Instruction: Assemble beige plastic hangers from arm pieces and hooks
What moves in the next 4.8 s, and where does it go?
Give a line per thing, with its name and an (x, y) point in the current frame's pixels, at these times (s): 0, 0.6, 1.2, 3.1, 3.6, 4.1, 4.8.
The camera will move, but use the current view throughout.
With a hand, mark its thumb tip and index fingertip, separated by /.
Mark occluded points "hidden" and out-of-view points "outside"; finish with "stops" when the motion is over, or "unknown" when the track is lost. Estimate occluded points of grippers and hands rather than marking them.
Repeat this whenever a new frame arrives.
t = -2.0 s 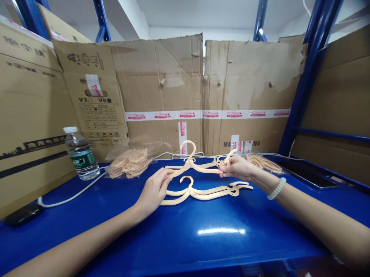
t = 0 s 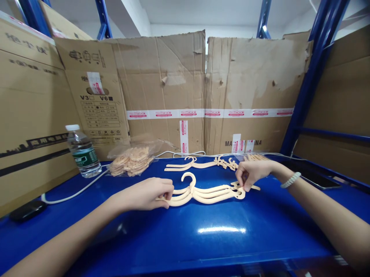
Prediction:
beige plastic hanger body: (195, 165) (195, 165) (195, 165) (195, 165) (199, 162) (191, 154) (187, 161)
left hand: (172, 205)/(168, 205) (169, 196)/(170, 193) (179, 194)/(186, 188) (183, 170)/(185, 169) (185, 167)/(184, 168) (179, 159)/(179, 160) (175, 173)/(180, 170)
right hand: (248, 194)/(242, 190) (240, 189)/(238, 182) (227, 195)/(221, 186) unknown

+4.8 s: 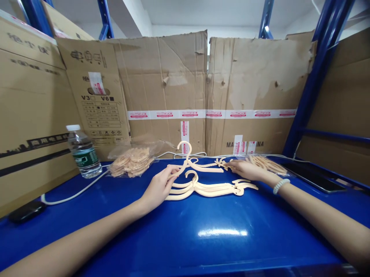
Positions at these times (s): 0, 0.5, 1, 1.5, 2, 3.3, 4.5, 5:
beige plastic hanger body: (190, 165) (190, 166) (190, 166) (190, 166) (191, 166) (194, 171) (197, 174) (197, 175)
beige hooked arm piece: (227, 165) (227, 164) (230, 156) (230, 157) (231, 160) (230, 166) stops
right hand: (233, 170)/(223, 165) (232, 168)/(226, 164) (230, 159)/(233, 167) (225, 161)/(225, 163) (222, 174)/(224, 170) (221, 173)/(227, 175) (224, 177)/(229, 175) (221, 178)/(228, 175)

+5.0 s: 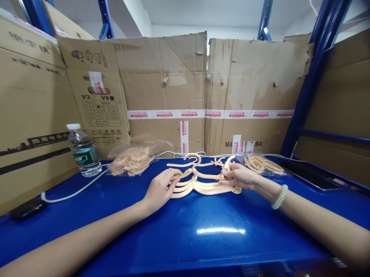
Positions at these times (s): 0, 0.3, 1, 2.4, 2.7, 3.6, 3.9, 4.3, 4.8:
beige plastic hanger body: (196, 172) (196, 173) (194, 170) (195, 198) (196, 194) (196, 190) stops
beige hooked arm piece: (228, 164) (228, 164) (226, 164) (245, 196) (243, 192) hidden hidden hidden (245, 189)
left hand: (177, 178)/(182, 176) (177, 179)/(183, 177) (175, 178)/(180, 176) (176, 205)/(174, 207) (177, 198)/(175, 200) (183, 191)/(188, 182) (181, 189)/(187, 181) (184, 193)/(188, 180) (183, 193)/(187, 180)
right hand: (219, 176)/(226, 172) (218, 175)/(225, 173) (222, 175)/(225, 173) (247, 198)/(242, 195) (242, 193)/(240, 191) (210, 191)/(206, 178) (211, 190)/(207, 176) (210, 193)/(206, 177) (210, 191)/(203, 175)

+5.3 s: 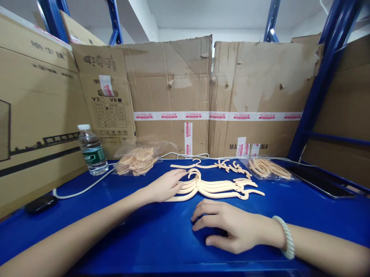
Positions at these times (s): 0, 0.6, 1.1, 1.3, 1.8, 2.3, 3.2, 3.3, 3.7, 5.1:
beige plastic hanger body: (198, 166) (199, 166) (196, 157) (193, 153) (190, 162) (195, 172) stops
beige hooked arm piece: hidden hidden hidden hidden (225, 163) (223, 163) (233, 156) (235, 157) (235, 155) (237, 164)
beige hooked arm piece: hidden hidden hidden hidden hidden hidden (218, 162) (220, 164) (218, 169) (218, 169)
left hand: (184, 182)/(189, 173) (190, 167)/(192, 168) (186, 158)/(185, 157) (183, 156)/(183, 154) (180, 171)/(182, 167) (184, 180)/(187, 177) stops
right hand: (209, 246)/(193, 237) (210, 245)/(195, 236) (228, 159)/(223, 160) (228, 163)/(224, 159) (224, 172)/(219, 167) (228, 169)/(224, 170) (244, 154)/(236, 149) (247, 156)/(238, 150) (246, 155)/(239, 156) (224, 176)/(225, 177)

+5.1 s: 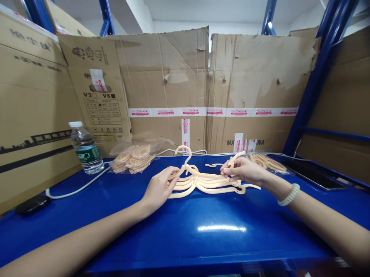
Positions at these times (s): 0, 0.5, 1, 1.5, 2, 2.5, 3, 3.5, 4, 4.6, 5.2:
beige plastic hanger body: (190, 169) (190, 171) (190, 171) (191, 172) (191, 172) (189, 168) (187, 164) (195, 181) (195, 199) (195, 191) (195, 188)
beige hooked arm piece: (234, 159) (229, 164) (228, 164) (227, 165) (227, 164) (230, 159) (233, 153) (239, 178) (248, 194) (242, 189) (247, 184)
left hand: (178, 177)/(181, 173) (177, 177)/(181, 173) (177, 176)/(181, 172) (177, 177)/(181, 174) (178, 178)/(182, 175) (179, 178)/(182, 174) (178, 175)/(180, 172) (178, 187)/(179, 190) (173, 203)/(177, 204) (178, 196)/(178, 196) (182, 193)/(187, 191)
right hand: (221, 172)/(222, 172) (222, 175)/(224, 175) (221, 178)/(225, 176) (220, 178)/(224, 178) (218, 180)/(223, 178) (216, 169)/(225, 169) (228, 156)/(225, 155) (239, 180)/(242, 182) (251, 195)/(248, 194) (242, 181)/(239, 180) (213, 191)/(208, 185)

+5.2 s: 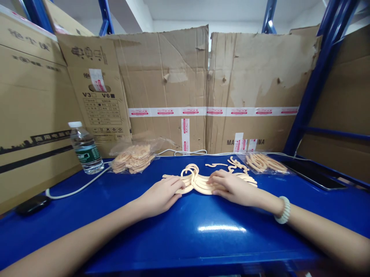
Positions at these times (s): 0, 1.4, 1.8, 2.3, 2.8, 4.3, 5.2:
beige plastic hanger with arm piece: (196, 182) (197, 175) (197, 175) (197, 175) (197, 175) (197, 175) (201, 167)
beige plastic hanger body: (196, 185) (197, 177) (197, 177) (197, 177) (197, 177) (197, 177) (201, 170)
beige plastic hanger body: (195, 189) (197, 180) (197, 180) (197, 180) (197, 180) (197, 180) (201, 171)
beige hooked arm piece: (244, 189) (244, 189) (244, 189) (244, 189) (244, 189) (244, 189) (239, 163)
beige hooked arm piece: (247, 185) hidden (243, 183) (243, 183) (243, 183) (243, 183) (245, 172)
beige hooked arm piece: (216, 165) (216, 165) (216, 165) (216, 165) (216, 165) (211, 159) (215, 158)
beige plastic hanger with arm piece: (196, 179) (197, 171) (197, 171) (197, 171) (197, 171) (197, 171) (201, 165)
beige plastic hanger with arm piece: (196, 176) (197, 169) (197, 169) (197, 169) (197, 169) (197, 169) (201, 163)
left hand: (182, 194)/(187, 191) (186, 187)/(189, 172) (184, 186)/(191, 174) (182, 184)/(189, 173) (182, 184)/(189, 173) (183, 186)/(189, 185) (189, 177)/(187, 166)
right hand: (214, 191)/(208, 185) (216, 170)/(209, 162) (236, 163)/(229, 160) (228, 160)/(223, 158) (231, 166)/(225, 159) (218, 159)/(216, 161) (208, 174)/(208, 164)

